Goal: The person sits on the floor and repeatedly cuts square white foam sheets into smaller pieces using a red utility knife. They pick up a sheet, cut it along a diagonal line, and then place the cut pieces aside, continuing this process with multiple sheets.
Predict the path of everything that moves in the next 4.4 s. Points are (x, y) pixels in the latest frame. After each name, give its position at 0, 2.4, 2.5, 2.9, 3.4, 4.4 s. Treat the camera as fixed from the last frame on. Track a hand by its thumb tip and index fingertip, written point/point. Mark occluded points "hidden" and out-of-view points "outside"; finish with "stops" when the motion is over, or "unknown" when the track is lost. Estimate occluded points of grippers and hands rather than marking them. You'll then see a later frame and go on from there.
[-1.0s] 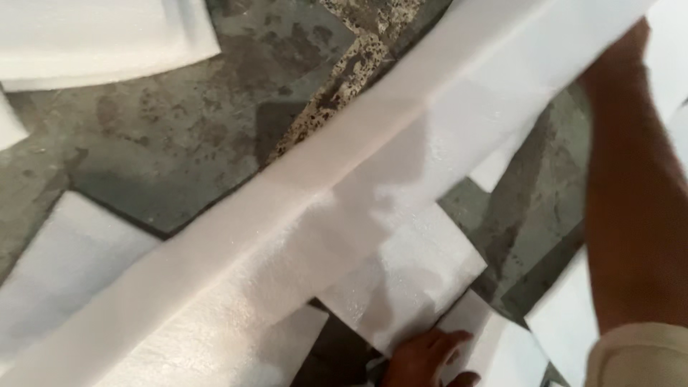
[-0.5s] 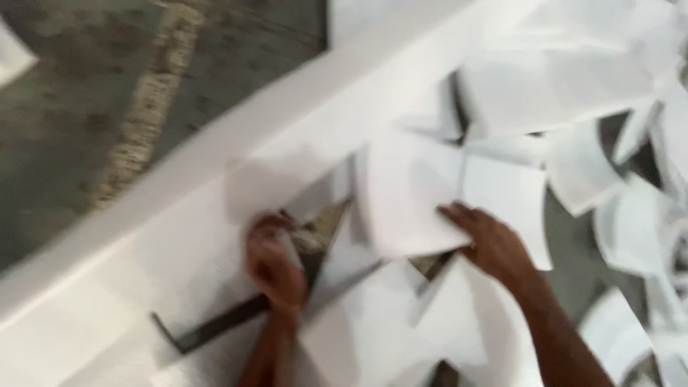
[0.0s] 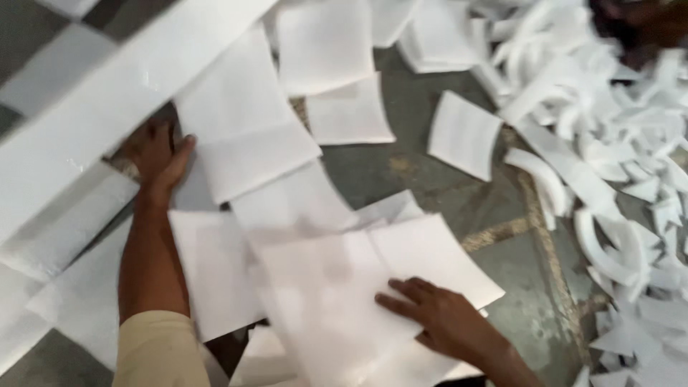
square white foam sheet: hidden (504, 359) (504, 359) (468, 309) (566, 347) (466, 359)
curved white foam sheet: hidden (625, 348) (536, 273) (495, 234) (495, 234) hidden
right hand: (420, 331)/(376, 293) outside/(596, 368) (526, 350)/(520, 324) outside outside outside

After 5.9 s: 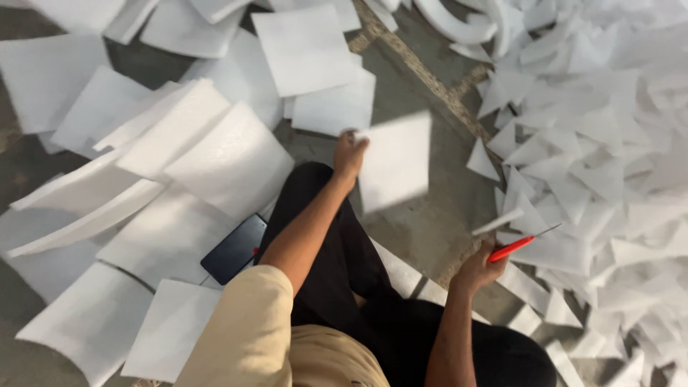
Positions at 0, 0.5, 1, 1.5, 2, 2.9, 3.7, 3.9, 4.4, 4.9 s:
red utility knife: (512, 248) (492, 240) (442, 224) (401, 167) (398, 125) (382, 241) (402, 124) (399, 123) (386, 219) (397, 179)
square white foam sheet: (393, 161) (326, 83) (394, 163) (395, 165) (392, 163) (396, 159) (395, 161) (394, 164) (392, 163) (397, 159)
left hand: (370, 137)/(359, 130) (287, 98)/(284, 91) (366, 149)/(371, 126) (370, 183)/(385, 150) (375, 173)/(384, 152) (377, 181)/(378, 163) (375, 194)/(384, 150) (374, 195)/(383, 153) (374, 195)/(382, 152) (382, 192)/(386, 150)
right hand: (491, 242)/(489, 245) (468, 240)/(472, 238) (430, 239)/(446, 225) (396, 194)/(408, 172) (396, 155)/(404, 133) (381, 265)/(389, 240) (400, 155)/(408, 134) (399, 149)/(404, 131) (387, 242)/(389, 223) (395, 205)/(405, 186)

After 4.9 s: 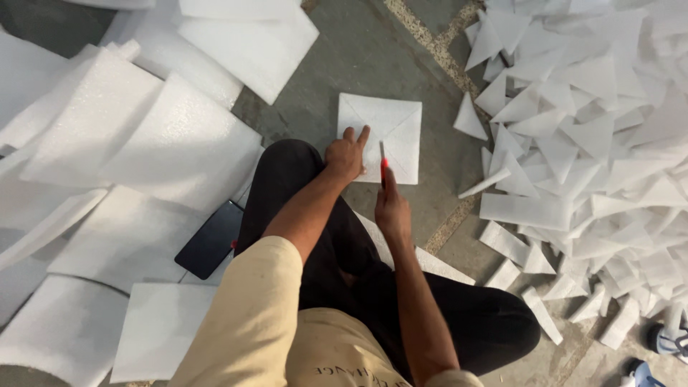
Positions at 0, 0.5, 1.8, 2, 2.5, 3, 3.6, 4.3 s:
red utility knife: (384, 167) (383, 125) (390, 133) (387, 125) (382, 194) (431, 196) (436, 193) (417, 203)
square white foam sheet: (380, 139) (380, 144) (382, 142) (383, 144) (381, 140) (395, 180) (408, 189) (388, 200)
left hand: (366, 173)/(365, 126) (364, 175)/(365, 129) (366, 167)/(373, 126) (365, 152)/(375, 127) (366, 163)/(373, 126) (368, 182)/(383, 171) (410, 186)/(403, 167) (388, 178)/(384, 163)
right hand: (382, 191)/(391, 167) (381, 144)/(386, 121) (387, 158)/(395, 133) (385, 148)/(392, 123) (382, 215)/(387, 194) (422, 210)/(426, 203) (417, 197)/(411, 199) (394, 215)/(395, 210)

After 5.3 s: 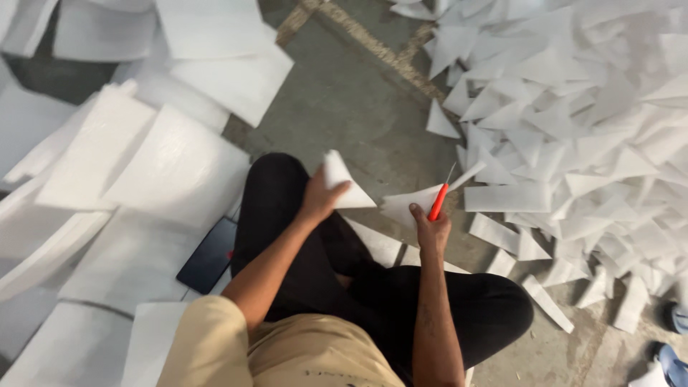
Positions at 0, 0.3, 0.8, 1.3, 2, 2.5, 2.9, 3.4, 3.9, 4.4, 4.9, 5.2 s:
red utility knife: (439, 201) (388, 206) (432, 203) (401, 205) (391, 209) (457, 210) (462, 210) (453, 201) (364, 193) (335, 118) (335, 128) (342, 208)
square white foam sheet: (344, 185) (368, 234) (387, 233) hidden hidden hidden hidden hidden hidden hidden hidden hidden
square white foam sheet: (211, 26) (211, 26) (211, 26) (211, 26) (207, 6) (387, 191) (401, 226) (352, 148) (331, 148) (332, 144) (330, 145) (327, 145)
left hand: (348, 183)/(336, 163) (366, 242)/(368, 197) (400, 242)/(431, 200) (388, 95)/(375, 49) (201, 46)/(181, 40) (349, 184)/(348, 159) (400, 181)/(402, 184) (328, 150)/(294, 139) (319, 155)/(321, 143) (322, 158)/(323, 133) (323, 154)/(324, 134) (321, 152)/(321, 131)
right hand: (410, 206)/(416, 213) (381, 209)/(385, 204) (415, 209)/(406, 211) (388, 209)/(384, 219) (377, 219)/(380, 213) (431, 205)/(435, 202) (441, 215)/(427, 211) (432, 207)/(445, 198) (361, 212)/(372, 192) (336, 141)/(339, 116) (337, 148)/(338, 127) (346, 231)/(347, 209)

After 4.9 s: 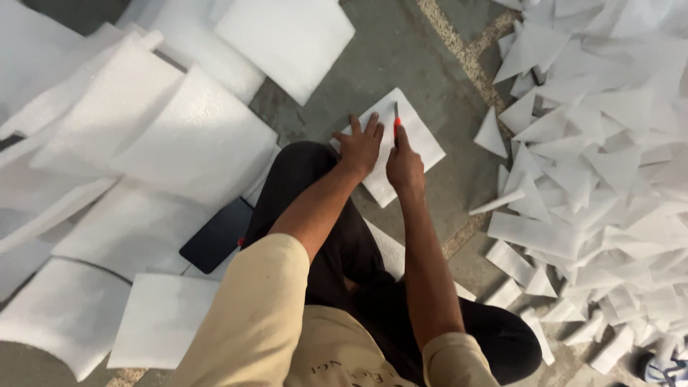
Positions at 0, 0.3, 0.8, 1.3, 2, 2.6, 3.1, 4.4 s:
red utility knife: (398, 126) (384, 216) (391, 203) (402, 105) (381, 237) (399, 140) (397, 147) (401, 133)
left hand: (373, 147)/(379, 123) (372, 145)/(378, 120) (367, 150)/(376, 126) (369, 150)/(379, 123) (367, 170)/(378, 129) (364, 170)/(377, 128) (367, 163)/(381, 126) (375, 156)/(385, 133)
right hand: (394, 149)/(401, 124) (383, 243)/(389, 219) (389, 228)/(399, 203) (398, 132)/(406, 105) (379, 262)/(385, 233) (393, 166)/(404, 140) (395, 167)/(401, 143) (396, 153)/(405, 129)

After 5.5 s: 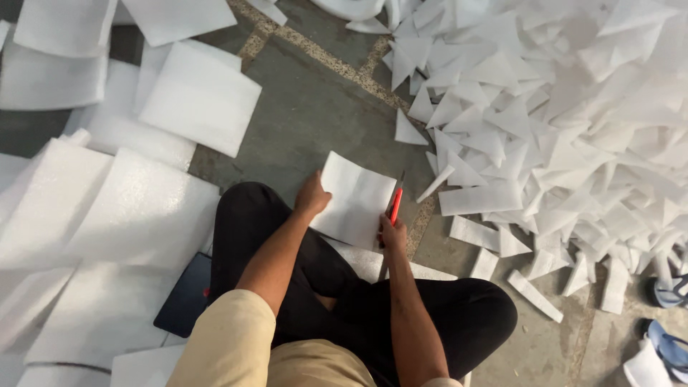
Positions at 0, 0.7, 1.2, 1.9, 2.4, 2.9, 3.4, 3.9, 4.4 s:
red utility knife: (396, 205) (380, 203) (362, 227) (419, 215) (376, 216) (383, 211) (389, 207) (376, 207) (425, 212)
square white foam sheet: (355, 201) (358, 203) (343, 226) (310, 202) (346, 271) hidden hidden hidden hidden
square white foam sheet: (200, 99) (200, 99) (200, 99) (200, 99) (200, 99) (200, 99) (200, 99) (236, 120) (365, 212)
left hand: (329, 192)/(318, 169) (351, 201)/(352, 186) (345, 212)/(339, 195) (313, 199)/(305, 188) (349, 288)/(355, 239) (634, 188)/outside (280, 137)/(259, 101) (225, 138)/(181, 104) (340, 201)/(339, 201)
right hand: (381, 214)/(382, 216) (366, 213)/(361, 211) (347, 238)/(358, 223) (394, 223)/(403, 228) (373, 224)/(365, 224) (382, 222)/(372, 225) (380, 212)/(372, 214) (366, 217)/(363, 219) (432, 205)/(412, 200)

